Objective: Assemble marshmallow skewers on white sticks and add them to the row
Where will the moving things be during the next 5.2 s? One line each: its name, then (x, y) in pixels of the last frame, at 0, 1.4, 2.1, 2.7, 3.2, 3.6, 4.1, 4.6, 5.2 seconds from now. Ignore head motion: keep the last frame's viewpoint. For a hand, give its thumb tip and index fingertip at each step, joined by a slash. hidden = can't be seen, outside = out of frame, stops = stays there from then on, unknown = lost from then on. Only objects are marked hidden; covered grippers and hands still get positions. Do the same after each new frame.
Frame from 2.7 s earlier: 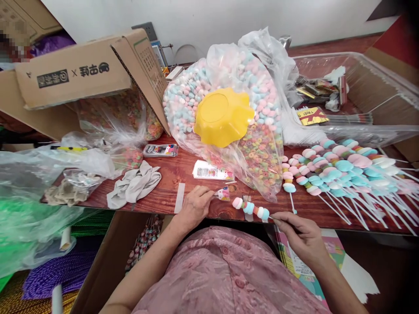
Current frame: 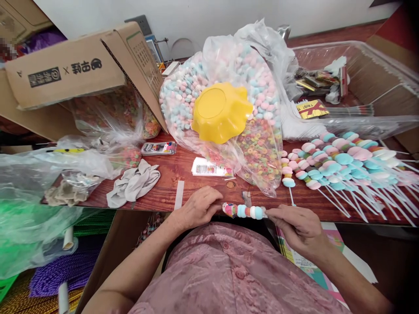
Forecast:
pastel marshmallow skewer: (245, 211) (228, 202) (230, 197) (230, 202) (228, 200) (227, 203) (222, 195) (218, 199) (215, 203)
clear printed candy wrapper: (227, 209) (221, 203) (220, 199) (222, 201) (221, 199) (213, 201) (217, 194) (217, 199) (214, 203)
left hand: (219, 205)/(223, 202) (223, 206)/(224, 205) (213, 201)/(216, 200) (220, 202)/(221, 197) (229, 208)/(223, 203) (227, 206)/(228, 203) (206, 195)/(210, 193) (217, 203)/(214, 199) (213, 203)/(213, 200)
right hand: (273, 217)/(264, 217) (253, 201)/(242, 201) (255, 197)/(245, 197) (256, 208)/(248, 211) (251, 209)/(242, 208) (237, 204)/(235, 212) (245, 196)/(243, 203) (243, 197)/(239, 203) (239, 203)/(244, 213)

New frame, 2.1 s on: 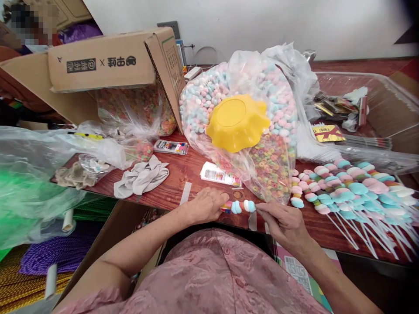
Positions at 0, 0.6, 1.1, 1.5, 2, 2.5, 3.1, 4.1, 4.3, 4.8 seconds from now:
pastel marshmallow skewer: (238, 207) (238, 212) (236, 210) (233, 212) (230, 203) (224, 207) (221, 210) (220, 204) (230, 206) (233, 205)
clear printed candy wrapper: (226, 208) (228, 209) (227, 208) (219, 208) (223, 202) (223, 207) (219, 210) (224, 203) (234, 206) (235, 202)
left hand: (219, 208)/(222, 207) (225, 211)/(227, 205) (235, 218)/(229, 212) (233, 215)/(234, 212) (213, 200)/(217, 199) (222, 211)/(219, 206) (218, 210)/(218, 207) (234, 211)/(234, 203) (235, 201)/(233, 210) (241, 190)/(241, 200)
right hand: (264, 211)/(255, 210) (267, 224)/(257, 224) (261, 223)/(251, 221) (245, 215)/(241, 223) (255, 209)/(251, 215) (251, 210)/(246, 214) (246, 214)/(249, 226) (241, 203)/(242, 207) (244, 197)/(245, 204) (243, 197)/(242, 200)

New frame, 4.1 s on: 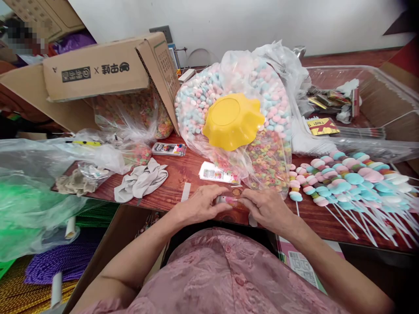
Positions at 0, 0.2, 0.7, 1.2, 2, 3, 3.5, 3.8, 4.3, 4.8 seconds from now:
pastel marshmallow skewer: (219, 202) (229, 204) (231, 202) (225, 213) (225, 210) (217, 212) (219, 209) (213, 205) (217, 202) (222, 207)
clear printed candy wrapper: (223, 201) (232, 203) (233, 199) (225, 213) (227, 209) (218, 210) (220, 208) (214, 204) (218, 201) (222, 205)
left hand: (232, 208)/(233, 200) (233, 198)/(231, 207) (238, 187)/(239, 197) (238, 194)/(231, 208) unknown
right hand: (240, 199)/(240, 203) (242, 194)/(243, 201) (240, 193)/(239, 197) (242, 188)/(237, 194) (236, 211)/(230, 206) (254, 201)/(254, 208) (256, 199)/(253, 201) (251, 191)/(249, 197) (259, 205)/(257, 209) (271, 203)/(269, 205)

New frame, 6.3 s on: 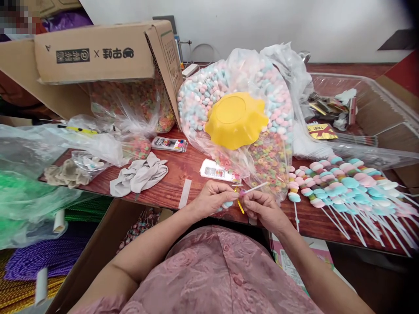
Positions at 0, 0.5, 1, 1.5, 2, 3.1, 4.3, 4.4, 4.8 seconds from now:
pastel marshmallow skewer: (227, 203) (234, 205) (228, 215) (220, 231) (230, 234) (242, 218) hidden hidden hidden
clear printed candy wrapper: (228, 202) (235, 204) (229, 215) (221, 230) (233, 236) (242, 218) hidden hidden hidden
gold twist tie: (240, 205) (242, 191) (243, 203) (239, 221) (237, 231) (242, 193) hidden hidden hidden
left hand: (242, 196)/(235, 205) (246, 198)/(243, 206) (247, 210)/(238, 216) (239, 236)/(235, 234) (232, 243)/(235, 238) (230, 183)/(233, 175) (204, 200)/(206, 198) (224, 185)/(225, 184) (224, 177)/(227, 178)
right hand: (246, 202)/(245, 204) (239, 205)/(240, 200) (248, 210)/(243, 215) (249, 235)/(235, 231) (242, 233)/(237, 234) (248, 199)/(242, 198) (238, 213)/(234, 218) (255, 215)/(247, 216) (298, 211)/(299, 212)

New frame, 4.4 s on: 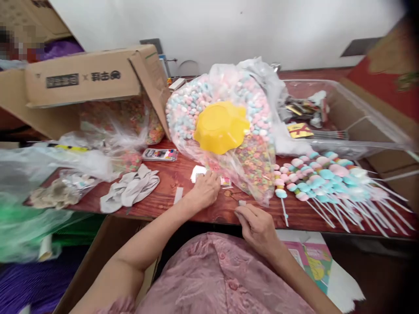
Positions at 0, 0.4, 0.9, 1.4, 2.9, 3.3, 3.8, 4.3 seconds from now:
pastel marshmallow skewer: (280, 184) (280, 183) (300, 189) (300, 162) (300, 191) (297, 202) (291, 205) (290, 203)
left hand: (213, 189)/(215, 187) (213, 181)/(217, 182) (218, 177)/(215, 182) (217, 176)/(216, 181) (215, 176)/(216, 179) (242, 199)/(246, 198) (275, 204)/(279, 202) (279, 202)/(276, 204)
right hand: (243, 214)/(237, 216) (285, 206)/(286, 207) (327, 212)/(323, 210) (321, 159)/(321, 164) (343, 194)/(346, 200) (340, 225)/(335, 221) (339, 223)/(333, 230) (322, 213)/(314, 217)

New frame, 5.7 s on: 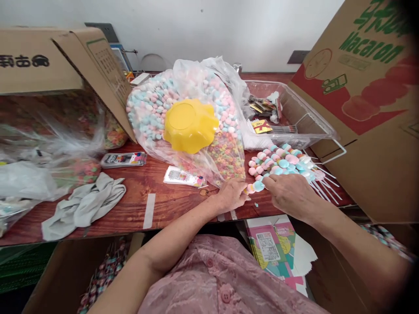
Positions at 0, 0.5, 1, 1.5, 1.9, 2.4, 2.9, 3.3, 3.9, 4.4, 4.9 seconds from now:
pastel marshmallow skewer: (253, 188) (262, 189) (270, 191) (241, 188) (236, 191) (221, 195) (213, 199) (212, 204) (209, 209) (203, 213) (205, 221)
clear printed candy wrapper: hidden hidden hidden (193, 180) (189, 189) (187, 191) (189, 198) (195, 202) (199, 209) (200, 215) (205, 222)
left hand: (248, 196)/(247, 196) (218, 198)/(221, 191) (183, 183)/(187, 185) (189, 180)/(190, 184) (184, 190)/(185, 194) (180, 195)/(176, 199) (186, 199)/(180, 203) (187, 200)/(184, 206) (196, 213)/(198, 208) (204, 225)/(200, 217) (215, 241)/(213, 230)

